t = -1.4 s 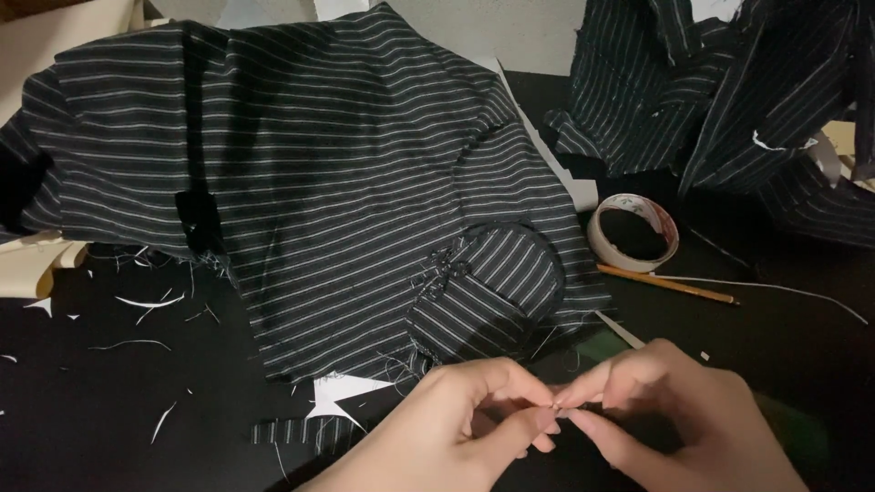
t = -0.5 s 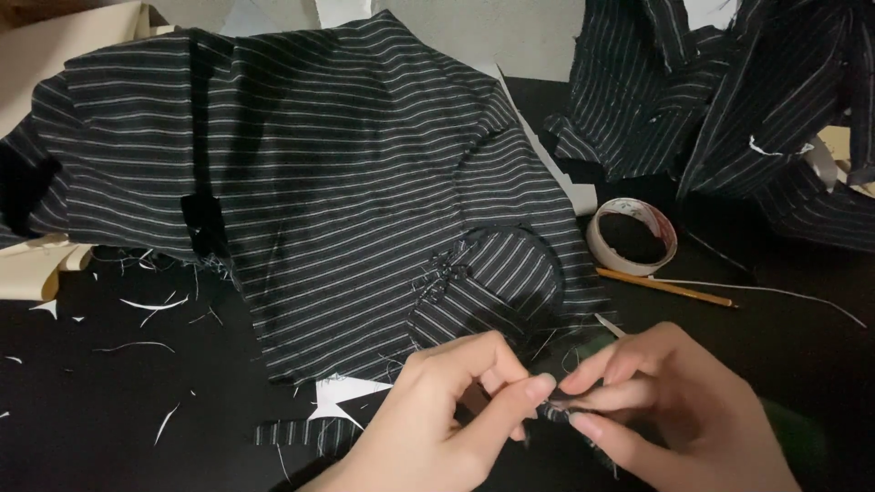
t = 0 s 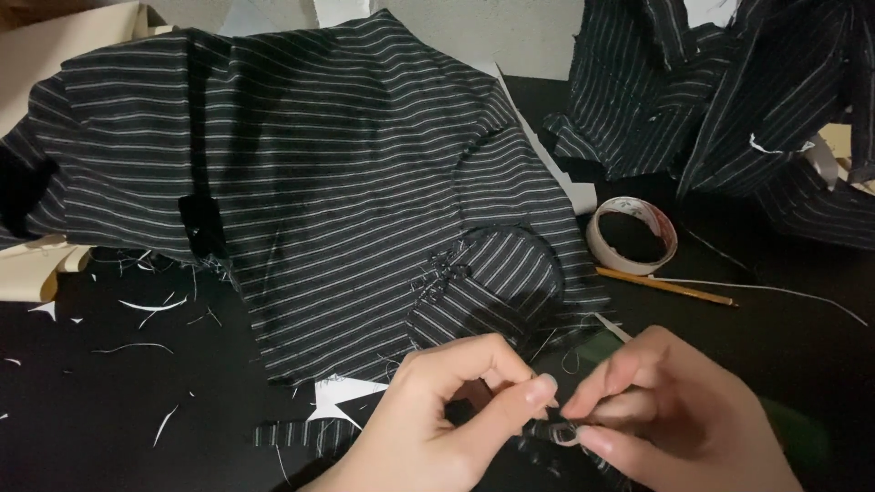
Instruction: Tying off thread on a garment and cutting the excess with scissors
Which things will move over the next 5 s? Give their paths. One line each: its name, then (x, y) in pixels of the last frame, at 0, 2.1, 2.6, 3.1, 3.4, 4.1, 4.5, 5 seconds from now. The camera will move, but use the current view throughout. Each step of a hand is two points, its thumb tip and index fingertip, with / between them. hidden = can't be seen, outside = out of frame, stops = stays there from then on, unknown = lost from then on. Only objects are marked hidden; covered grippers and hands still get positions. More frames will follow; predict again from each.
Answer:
small metal scissors: (615, 329) hidden hidden hidden (744, 350) stops
narrow pinstriped fabric strap: (558, 432) (589, 437) (587, 449) (591, 437) (588, 433) hidden hidden hidden
left hand: (551, 385)/(543, 415) (563, 404)/(570, 406) (565, 415)/(574, 415) (563, 413)/(576, 408) (562, 410)/(580, 407) outside/(561, 486) (545, 467)/(543, 450) (569, 424)/(577, 431)

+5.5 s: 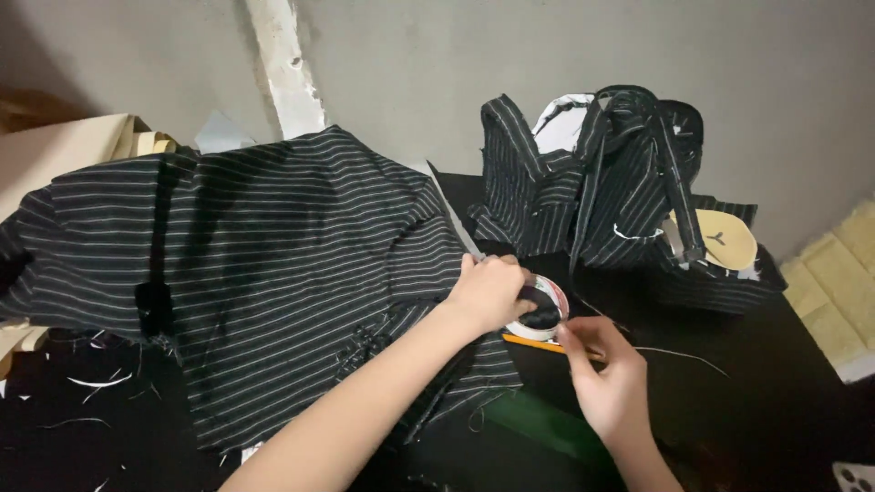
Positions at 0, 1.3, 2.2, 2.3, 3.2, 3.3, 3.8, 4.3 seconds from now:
left hand: (534, 303)/(530, 285) (546, 316)/(531, 298) (553, 319)/(532, 307) (544, 323)/(537, 309) (552, 267)/(552, 271) (560, 254)/(556, 265) (562, 167)/(541, 194) (516, 314)/(539, 311)
right hand: (562, 334)/(562, 334) (560, 324)/(561, 325) (571, 318)/(571, 321) (573, 318)/(572, 321) (576, 317)/(573, 316) (576, 317)/(574, 317) (571, 319)/(571, 319) (558, 357)/(547, 351)

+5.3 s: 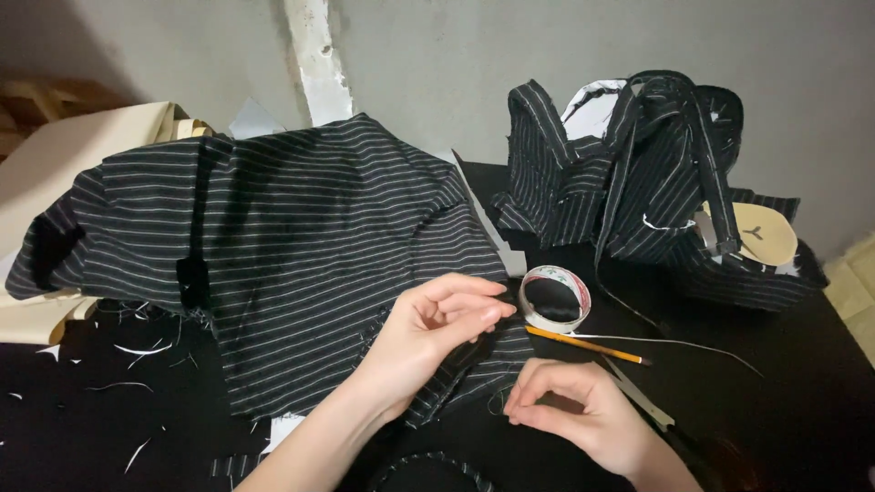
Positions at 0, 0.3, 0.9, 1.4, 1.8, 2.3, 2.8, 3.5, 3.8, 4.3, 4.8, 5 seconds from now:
black thread spool: hidden hidden (561, 254) (504, 272) (486, 420) (498, 294) (493, 387) (518, 434) (513, 348) (511, 360) (511, 387) (507, 376)
left hand: (498, 315)/(507, 292) (539, 282)/(548, 280) (558, 268)/(559, 257) (483, 282)/(499, 270) (486, 416)/(492, 412) (476, 299)/(493, 286) (507, 386)/(498, 386) (528, 409)/(513, 417) (506, 348)/(519, 356) (506, 343)/(527, 354) (518, 379)/(518, 376) (520, 370)/(524, 365)
right hand: (514, 414)/(516, 419) (550, 419)/(559, 424) (674, 376)/(680, 397) (614, 355)/(618, 368) (626, 342)/(630, 362) (552, 376)/(542, 385) (594, 358)/(597, 383) (568, 354)/(565, 375) (526, 403)/(524, 413) (554, 365)/(532, 369) (542, 373)/(528, 380) (532, 371)/(522, 381)

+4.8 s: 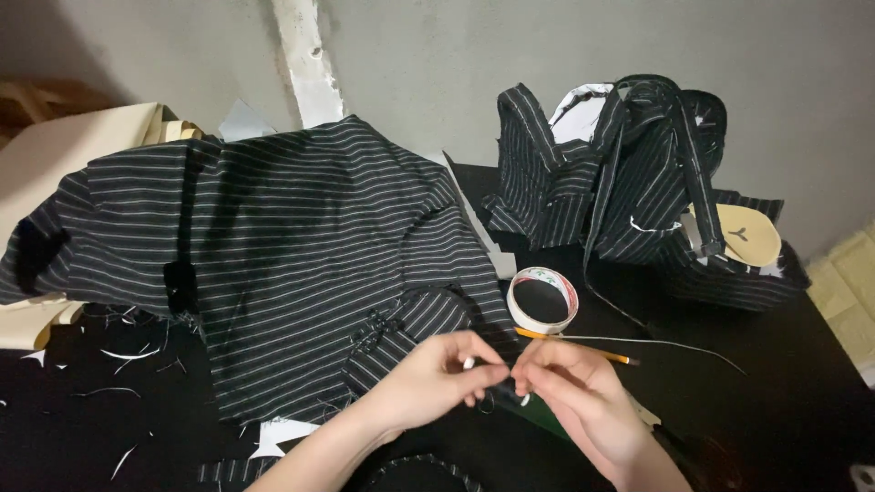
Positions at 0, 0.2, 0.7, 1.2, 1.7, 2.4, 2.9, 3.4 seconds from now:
black thread spool: (500, 385) (497, 374) (510, 357) (507, 352) (494, 346) (496, 365) stops
left hand: (507, 377)/(508, 374) (509, 368)/(514, 364) (511, 375)/(513, 350) (506, 374)/(507, 336) (496, 367)/(497, 334) (494, 385)/(501, 341) (492, 388)/(495, 327) (493, 387)/(488, 323)
right hand: (531, 371)/(517, 378) (521, 369)/(512, 380) (557, 347)/(554, 344) (563, 352)/(558, 359) (539, 364)/(535, 355) (521, 397)/(519, 384) (515, 397)/(530, 376) (527, 378)/(533, 375)

